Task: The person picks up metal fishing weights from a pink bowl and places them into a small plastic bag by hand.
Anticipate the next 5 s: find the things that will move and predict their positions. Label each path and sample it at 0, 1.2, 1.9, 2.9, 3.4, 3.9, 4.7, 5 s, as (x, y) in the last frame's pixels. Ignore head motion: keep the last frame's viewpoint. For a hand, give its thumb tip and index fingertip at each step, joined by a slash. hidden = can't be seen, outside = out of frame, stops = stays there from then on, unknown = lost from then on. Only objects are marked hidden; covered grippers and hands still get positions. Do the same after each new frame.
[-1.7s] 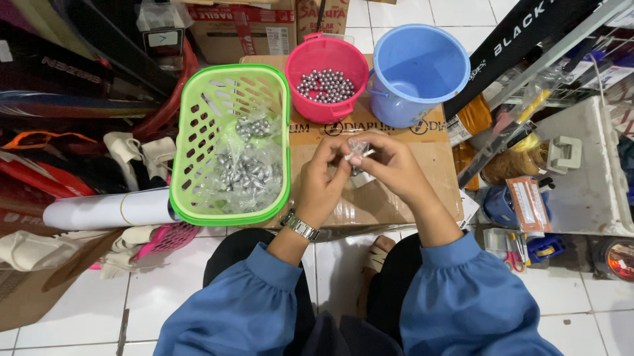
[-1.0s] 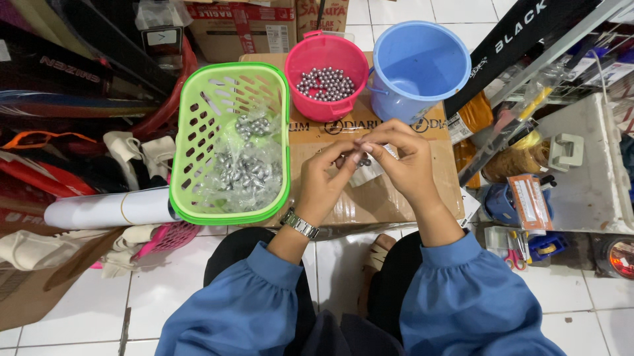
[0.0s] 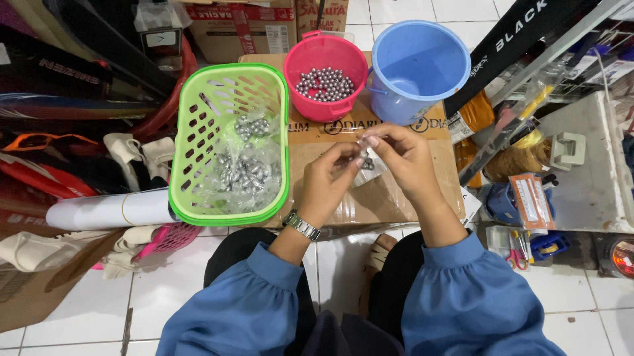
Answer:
small clear bag of metal weights: (365, 160) (355, 160) (364, 159) (221, 87) (223, 86) (236, 127) stops
small clear plastic bag: hidden hidden hidden hidden hidden (364, 158) (371, 135) (376, 124)
left hand: (361, 160)/(361, 149) (345, 149)/(349, 145) (367, 169)/(365, 156) (220, 109)/(227, 102) (228, 107)/(233, 104) (381, 176)/(383, 137) (354, 164)/(354, 147) (360, 155)/(361, 149)
right hand: (366, 139)/(361, 134) (363, 147)/(366, 124) (364, 150)/(365, 153) (395, 137)/(372, 135) (367, 141)/(365, 136) (367, 160)/(364, 161) (391, 122)/(383, 127) (398, 118)/(391, 120)

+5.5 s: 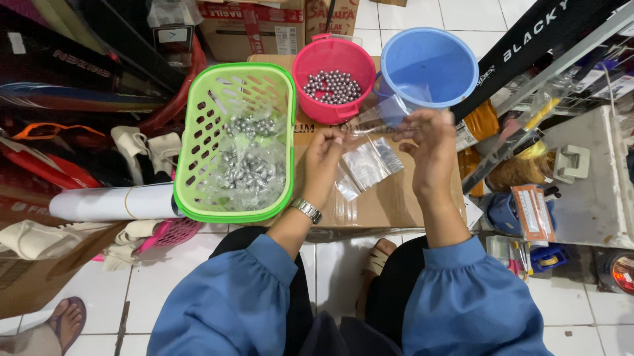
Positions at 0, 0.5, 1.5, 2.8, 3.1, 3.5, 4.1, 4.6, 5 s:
small clear plastic bag: (377, 119) (386, 121) (365, 137) (342, 136) (341, 142) (341, 139) (341, 137) (340, 141) (343, 146)
left hand: (338, 137)/(341, 133) (327, 137)/(328, 133) (344, 144)/(342, 143) (342, 155)/(345, 156) (342, 149)/(345, 150) (341, 146)/(346, 140) (341, 145)/(342, 141) (335, 145)/(338, 145) (337, 149)/(346, 160)
right hand: (449, 115)/(412, 116) (425, 114)/(421, 118) (360, 149)/(369, 152) (316, 85)/(314, 78) (305, 90)/(306, 89) (310, 94)/(315, 98) (316, 111)/(315, 103) (321, 100)/(319, 90) (324, 83)/(323, 76)

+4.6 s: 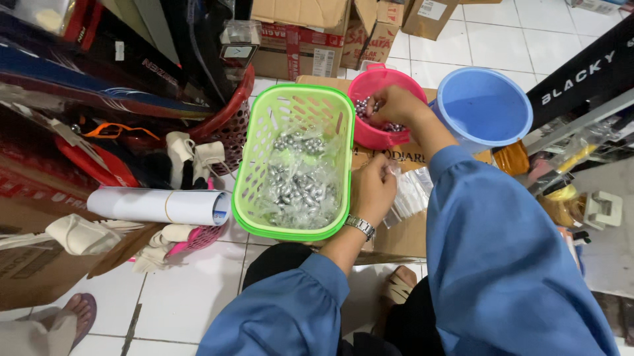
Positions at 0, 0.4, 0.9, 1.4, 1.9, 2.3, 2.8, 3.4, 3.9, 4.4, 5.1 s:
small clear plastic bag: (392, 168) (396, 174) (390, 177) (402, 189) stops
handful of round metal fishing weights: (374, 107) (382, 102) (397, 131) (425, 174) (421, 178) (419, 178) (421, 180) (419, 185) (418, 184) (417, 182) (421, 178)
left hand: (388, 172)/(390, 172) (389, 176)/(398, 188) (397, 185)/(397, 180) (406, 197)/(406, 179) (408, 200)/(404, 180) (408, 200)/(404, 181) (405, 199)/(404, 180) stops
right hand: (368, 125)/(366, 115) (374, 110)/(373, 103) (386, 147)/(382, 135) (412, 183)/(414, 170) (403, 186)/(404, 173) (402, 187)/(406, 173) (406, 181)/(402, 176) (406, 186)/(398, 181) (404, 187)/(399, 183) (403, 187)/(406, 178) (406, 180)/(407, 174)

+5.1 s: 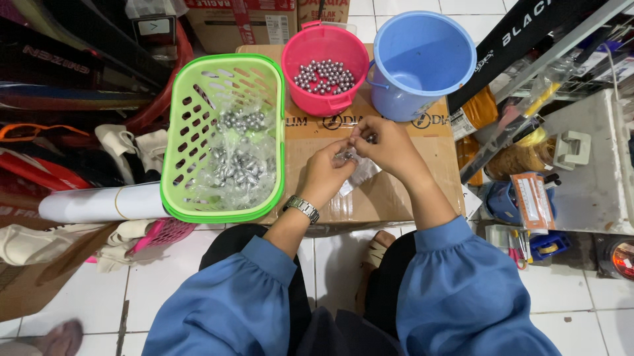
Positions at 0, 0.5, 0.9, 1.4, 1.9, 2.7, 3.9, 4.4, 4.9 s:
handful of round metal fishing weights: (369, 139) (365, 139) (362, 142) (346, 152) (342, 152) (338, 152) hidden (347, 152) (337, 150)
handful of round metal fishing weights: hidden hidden hidden hidden hidden hidden hidden (317, 54) (358, 112)
right hand: (353, 143)/(355, 136) (353, 149)/(348, 140) (357, 146)/(345, 137) (353, 145)/(346, 139) (342, 139)/(330, 124) (312, 75)/(304, 68) (317, 81)/(318, 82) (317, 68)/(312, 61) (341, 127)/(334, 112)

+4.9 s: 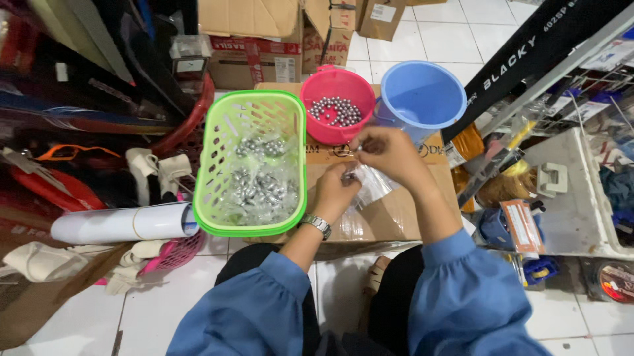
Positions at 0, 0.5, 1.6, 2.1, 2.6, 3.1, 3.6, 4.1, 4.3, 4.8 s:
small clear plastic bag: (350, 177) (353, 177) (352, 178) (352, 175) (357, 177) (383, 160) (381, 180) (378, 174) (372, 178) (365, 181)
handful of round metal fishing weights: (371, 145) (372, 167) (368, 168) (358, 169) hidden hidden hidden hidden hidden hidden
left hand: (358, 180)/(356, 165) (360, 186)/(355, 167) (360, 182)/(356, 167) (358, 181)/(356, 165) (373, 177)/(366, 164) (374, 170)/(364, 161) (343, 150)/(345, 146) (344, 153)/(344, 150) (356, 159)/(354, 154) (367, 171)/(368, 166)
right hand: (356, 158)/(350, 145) (362, 173)/(356, 166) (358, 174)/(351, 167) (359, 165)/(353, 160) (359, 163)/(348, 186) (396, 143)/(386, 138) (368, 177)/(365, 172) (395, 176)/(387, 167) (386, 180)/(379, 176) (362, 183)/(356, 183)

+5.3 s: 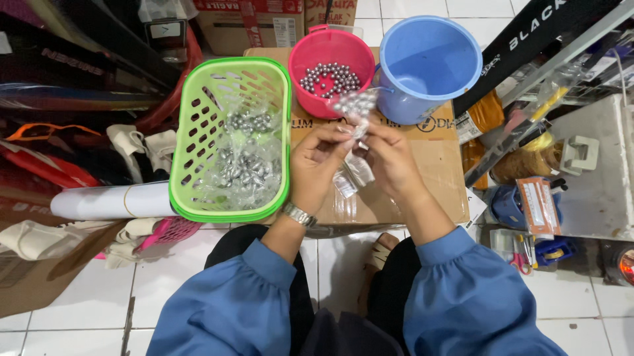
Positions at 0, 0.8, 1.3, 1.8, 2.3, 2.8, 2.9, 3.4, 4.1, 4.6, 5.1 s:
small clear plastic bag: (356, 110) (356, 149) (360, 154) (362, 159) (358, 159) (359, 164) (357, 164) (351, 160) (356, 159) (349, 153) (358, 155)
left hand: (351, 142)/(349, 137) (345, 140)/(349, 138) (353, 144)/(350, 139) (364, 150)/(361, 138) (361, 147)/(358, 129) (356, 155)/(352, 147) (352, 154)/(347, 149) (344, 147)/(333, 136) (353, 144)/(349, 131) (352, 142)/(351, 135) (356, 145)/(356, 132)
right hand: (362, 136)/(358, 126) (356, 145)/(356, 135) (358, 147)/(359, 136) (359, 148)/(359, 138) (357, 147)/(356, 138) (356, 152)/(358, 142) (352, 157)/(354, 146) (354, 146)/(343, 129) (361, 130)/(359, 128) (349, 142)/(354, 110) (354, 138)/(353, 131)

